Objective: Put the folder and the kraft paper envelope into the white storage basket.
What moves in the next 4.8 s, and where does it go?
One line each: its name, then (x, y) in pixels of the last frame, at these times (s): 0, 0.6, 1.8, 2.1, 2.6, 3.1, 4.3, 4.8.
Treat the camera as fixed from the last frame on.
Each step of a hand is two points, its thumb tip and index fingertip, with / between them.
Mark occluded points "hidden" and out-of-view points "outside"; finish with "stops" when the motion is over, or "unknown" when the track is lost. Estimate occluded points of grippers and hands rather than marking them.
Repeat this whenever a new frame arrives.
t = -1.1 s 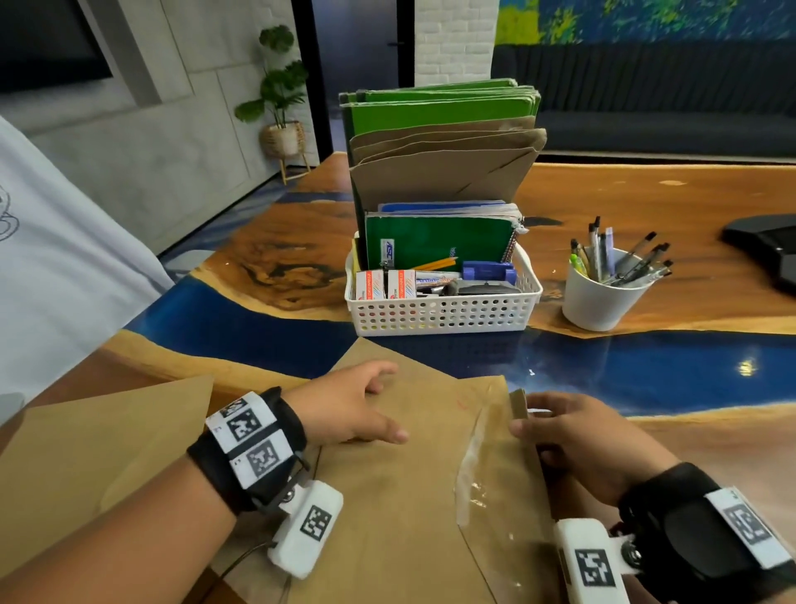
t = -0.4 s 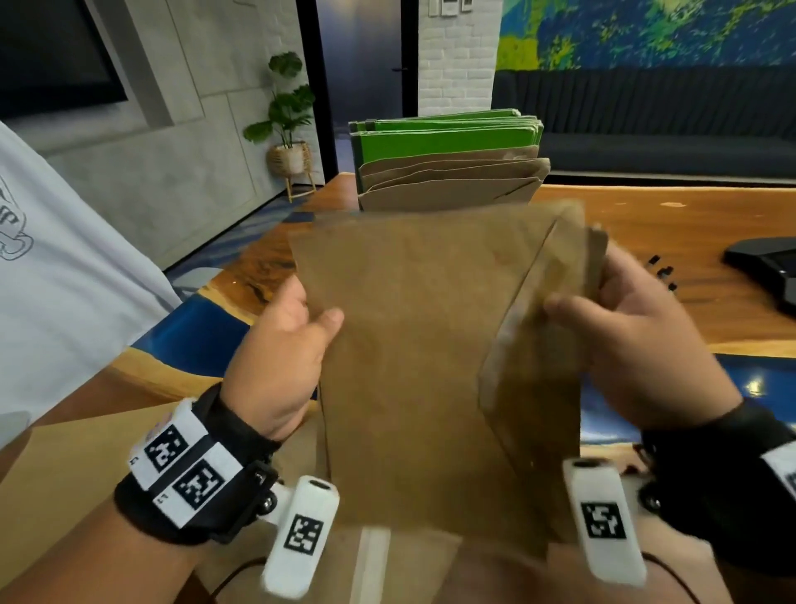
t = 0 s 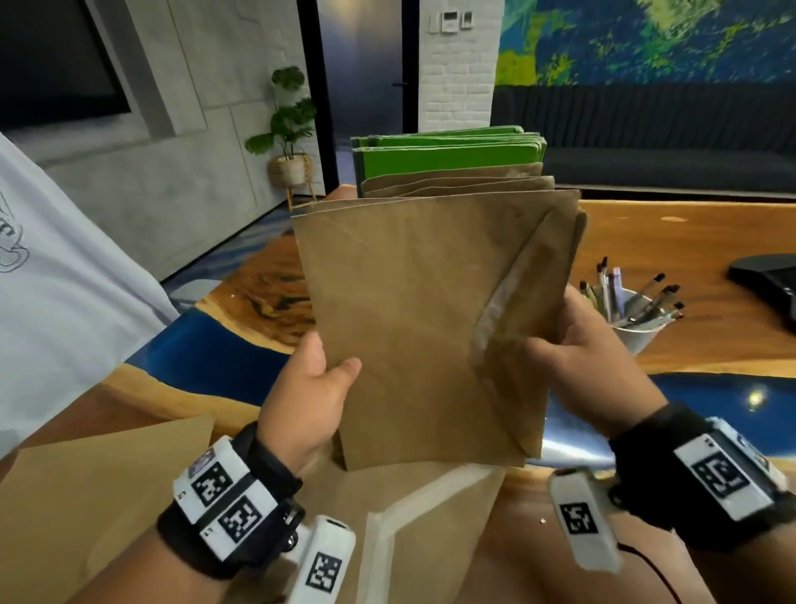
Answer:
worn kraft envelopes with clear tape: (435, 326) (429, 104) (447, 217) (449, 225) (449, 225) (449, 225) (449, 225) hidden
plain kraft envelope: (87, 498) (87, 498) (87, 498) (87, 498) (77, 561) (330, 518) (382, 146) (452, 150)
kraft envelope with white tape: (404, 536) (404, 536) (404, 536) (404, 536) (404, 536) (404, 536) (472, 67) (560, 67)
bunch of green and blue notebooks: hidden (440, 275) (443, 282) (440, 284) (443, 281) (436, 283) (431, 300) (436, 288)
left hand: (358, 352)/(360, 318) (328, 137)/(327, 101) (383, 264)/(367, 259) (336, 263)/(331, 265) (187, 454)/(204, 421) (440, 422)/(442, 406) (376, 52)/(382, 22) (462, 43)/(469, 15)
right hand: (513, 341)/(503, 292) (456, 258)/(470, 222) (460, 283)/(463, 257) (457, 286)/(464, 260) (456, 288)/(467, 260) (456, 287)/(465, 259) (462, 290)/(464, 262) (456, 292)/(463, 258)

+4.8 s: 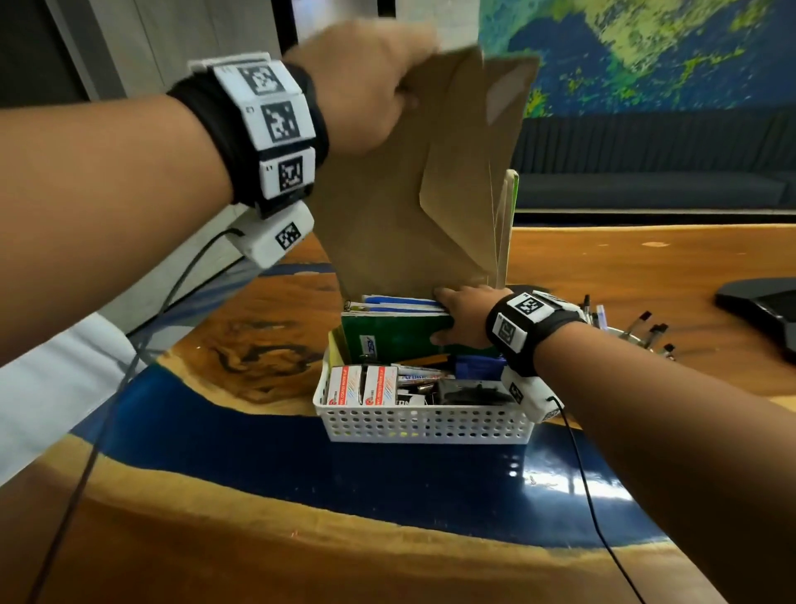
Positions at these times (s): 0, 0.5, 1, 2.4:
plain kraft envelope: (404, 199) (428, 263) (434, 254) (429, 234)
bunch of green and blue notebooks: (410, 334) (410, 333) (410, 333) (429, 293)
white storage basket: (425, 416) (425, 416) (425, 416) (433, 375)
left hand: (410, 88)/(416, 60) (408, 226)/(419, 228) (416, 218)/(416, 207) (431, 396)/(419, 315)
right hand: (430, 339)/(438, 301) (443, 344)/(444, 315) (443, 323)/(445, 305) (438, 384)/(451, 301)

